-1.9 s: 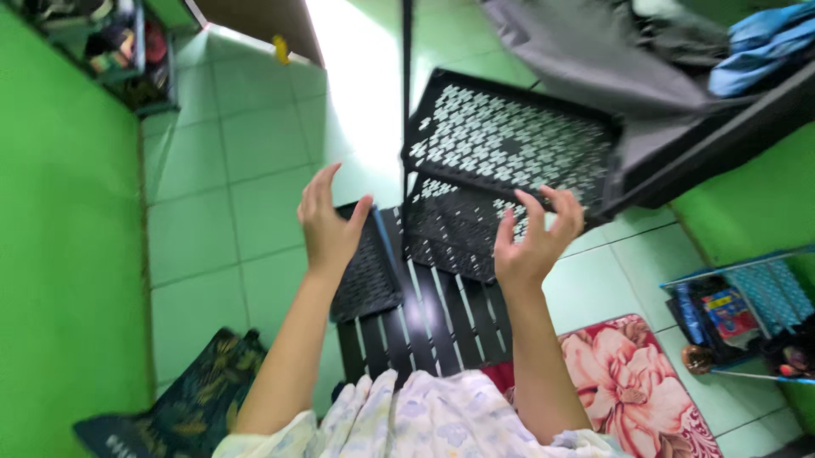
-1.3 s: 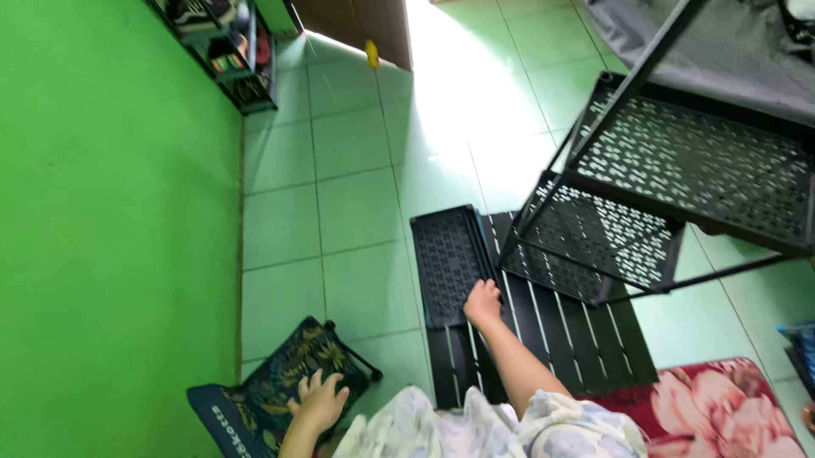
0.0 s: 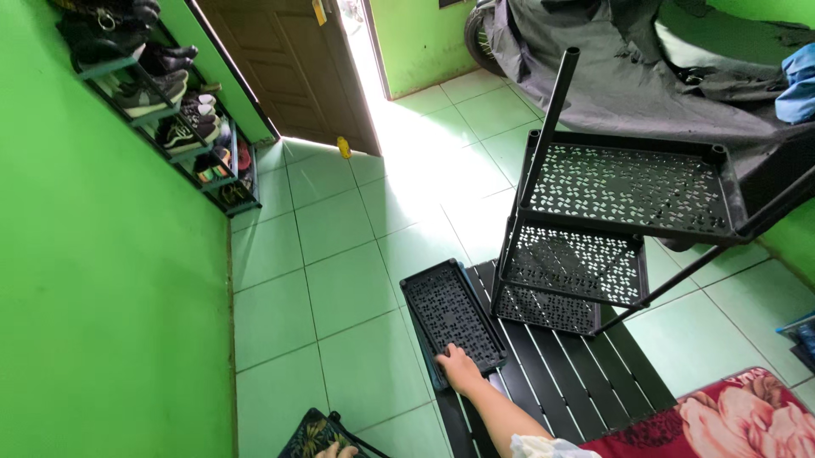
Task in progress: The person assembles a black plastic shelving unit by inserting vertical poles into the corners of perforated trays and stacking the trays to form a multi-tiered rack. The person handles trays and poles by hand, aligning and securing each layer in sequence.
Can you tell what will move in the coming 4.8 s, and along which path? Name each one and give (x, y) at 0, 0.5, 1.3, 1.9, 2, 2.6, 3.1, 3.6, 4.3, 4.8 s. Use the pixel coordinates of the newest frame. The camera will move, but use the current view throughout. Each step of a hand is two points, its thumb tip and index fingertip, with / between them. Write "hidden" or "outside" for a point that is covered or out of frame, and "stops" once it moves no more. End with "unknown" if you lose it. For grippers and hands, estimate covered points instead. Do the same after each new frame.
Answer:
black plastic pole: (427, 323) (455, 302) (560, 337) (786, 307) (792, 277) outside (790, 133) (751, 121) (739, 123) (729, 123)
left hand: (379, 440)/(365, 431) (384, 436)/(370, 425) (518, 420)/(521, 399) (586, 356)/(585, 335) (587, 318)/(584, 285) (600, 272)/(587, 238) (605, 275)/(594, 241) stops
right hand: (442, 366)/(434, 355) (446, 346)/(450, 331) (526, 400)/(542, 366) (718, 329)/(726, 307) (745, 306)/(772, 275) (806, 220)/(802, 207) (773, 127)/(755, 141) (727, 125)/(723, 135) (707, 139)/(710, 140) (678, 176)/(681, 173)

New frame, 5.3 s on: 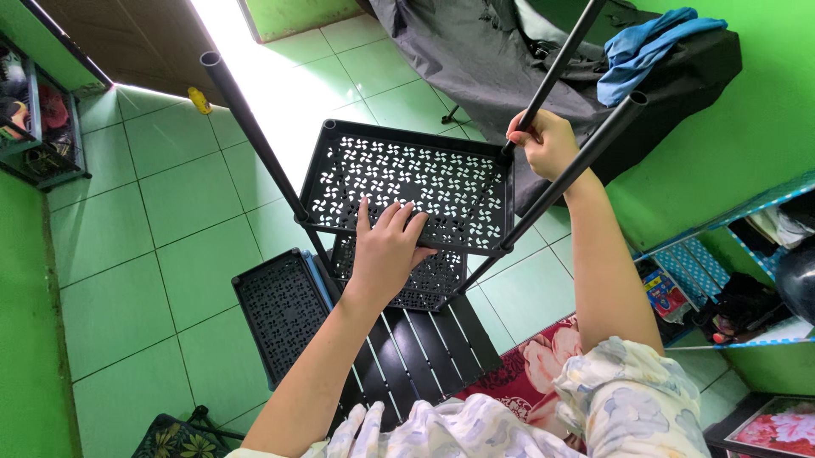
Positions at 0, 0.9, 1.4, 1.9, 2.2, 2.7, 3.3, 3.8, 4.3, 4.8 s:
black plastic pole: (555, 71) (566, 53) (556, 62) (557, 64) (561, 61) (568, 62) (564, 60) (538, 75) stops
left hand: (432, 252)/(422, 214) (433, 252)/(422, 214) (432, 253)/(421, 216) (431, 253)/(421, 216) (432, 254)/(421, 217) (433, 254)/(423, 216) (430, 254)/(421, 216) (393, 294)/(387, 251) (283, 390)/(256, 361) (234, 456)/(213, 424)
right hand: (512, 136)/(513, 135) (501, 137)/(507, 137) (502, 141)/(506, 139) (504, 141)/(506, 140) (504, 142)/(506, 139) (504, 143)/(506, 141) (504, 141)/(506, 138) (589, 161)/(599, 150) (424, 318)/(429, 308) (369, 302)/(376, 290)

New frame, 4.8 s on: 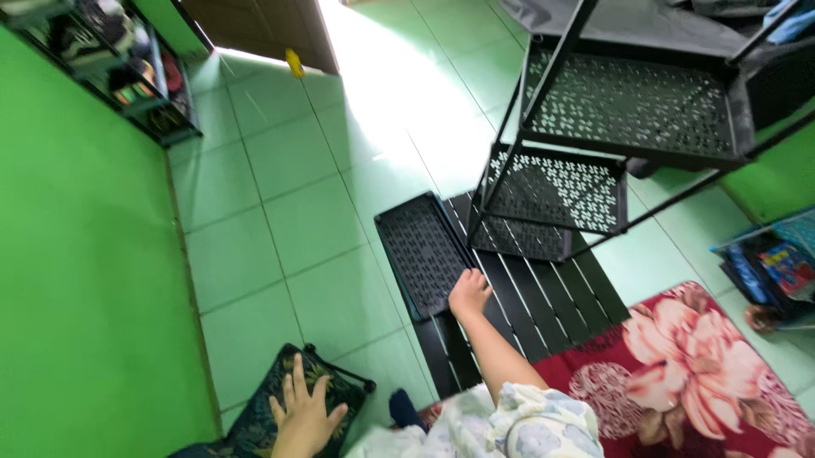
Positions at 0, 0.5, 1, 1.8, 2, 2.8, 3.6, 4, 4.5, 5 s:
black plastic pole: (453, 238) (458, 234) (432, 303) (558, 284) (579, 264) (617, 234) (610, 158) (222, 58) (456, 13) outside
left hand: (344, 409)/(324, 378) (339, 402)/(321, 375) (387, 383)/(380, 344) (445, 411)/(447, 394) (502, 348)/(517, 331) (543, 260)/(574, 241) (630, 171)/(634, 162) (271, 70)/(253, 32) (471, 33)/(466, 16) (502, 27)/(497, 16)
right hand: (460, 282)/(467, 270) (464, 272)/(473, 268) (458, 343)/(456, 338) (519, 348)/(512, 339) (531, 334)/(524, 324) (551, 317)/(547, 309) (644, 292)/(590, 268) (582, 257)/(582, 240) (551, 207)/(566, 179) (549, 200)/(550, 187)

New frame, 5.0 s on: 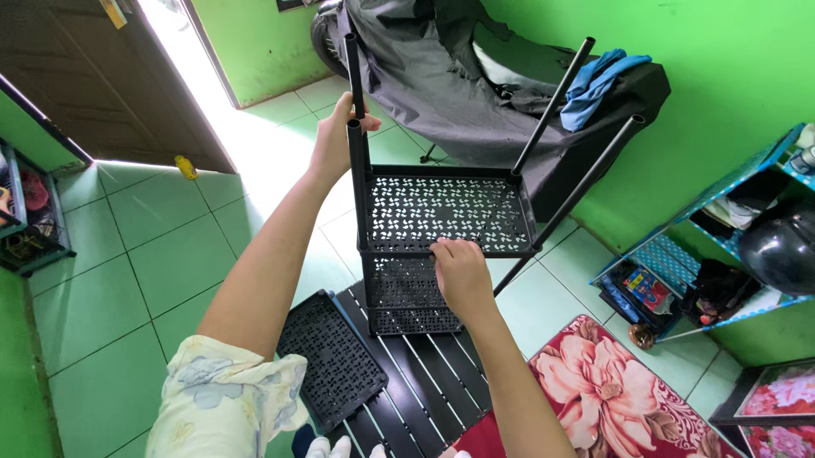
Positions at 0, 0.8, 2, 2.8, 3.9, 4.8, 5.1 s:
black plastic pole: (357, 95) (363, 93) (352, 86) (356, 91) (354, 87) (388, 80) (388, 80)
left hand: (369, 119)/(364, 111) (369, 113)/(366, 113) (367, 154)/(365, 151) (376, 166)/(362, 144) (370, 157)/(369, 157) (378, 169)/(370, 150) (368, 182)/(356, 150)
right hand: (435, 259)/(433, 248) (436, 259)/(432, 248) (443, 259)/(431, 247) (444, 260)/(432, 248) (445, 262)/(432, 248) (453, 259)/(445, 243) (472, 262)/(487, 238)

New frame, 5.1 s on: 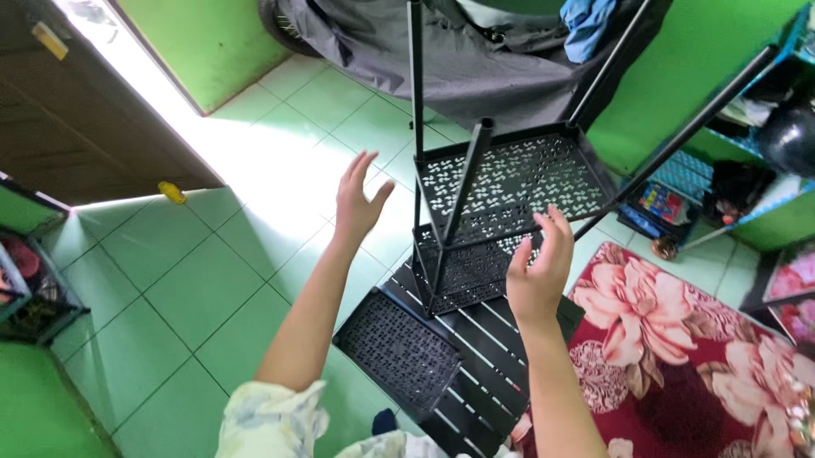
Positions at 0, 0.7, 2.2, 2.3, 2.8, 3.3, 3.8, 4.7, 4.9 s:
left hand: (390, 184)/(372, 154) (317, 300)/(327, 295) (350, 138)/(371, 113) (353, 142)/(372, 125) (372, 140)/(381, 129) (377, 140)/(380, 135) (377, 141)/(379, 136) (369, 140)/(378, 125) (372, 141)/(379, 129)
right hand: (524, 242)/(536, 217) (488, 347)/(498, 332) (392, 223)/(418, 226) (395, 220)/(413, 227) (385, 204)/(393, 207) (388, 206)/(392, 208) (386, 205)/(389, 205) (380, 202)/(393, 205) (386, 204)/(394, 210)

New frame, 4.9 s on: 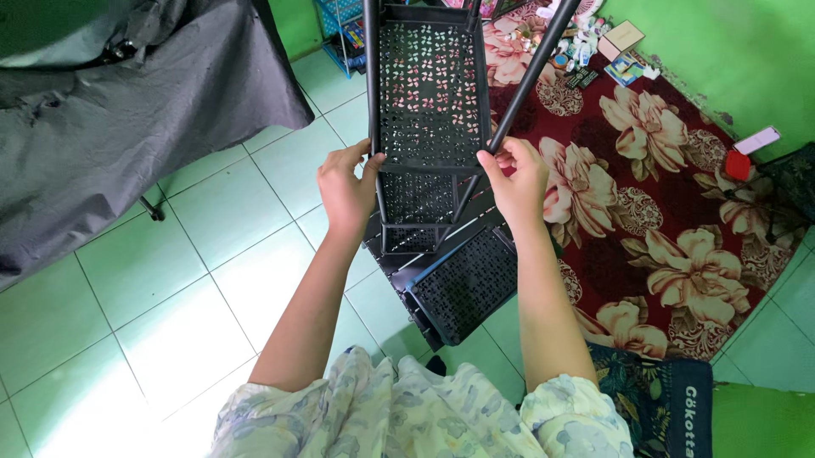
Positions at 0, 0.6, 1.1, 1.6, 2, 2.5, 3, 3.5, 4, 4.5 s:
left hand: (383, 156)/(370, 143) (383, 157)/(370, 141) (383, 162)/(371, 145) (380, 187)/(352, 158) (424, 212)/(380, 200) (469, 238)/(432, 232) (484, 216)/(452, 223) (490, 200)/(466, 202) (490, 187)/(466, 190) (478, 161)/(464, 168)
right hand: (480, 155)/(492, 146) (485, 154)/(493, 147) (492, 150)/(499, 141) (516, 150)/(519, 144) (546, 153)/(545, 142) (543, 165)/(541, 151) (506, 149)/(495, 134) (520, 123)/(513, 111) (523, 99)/(520, 86) (514, 111)/(509, 101)

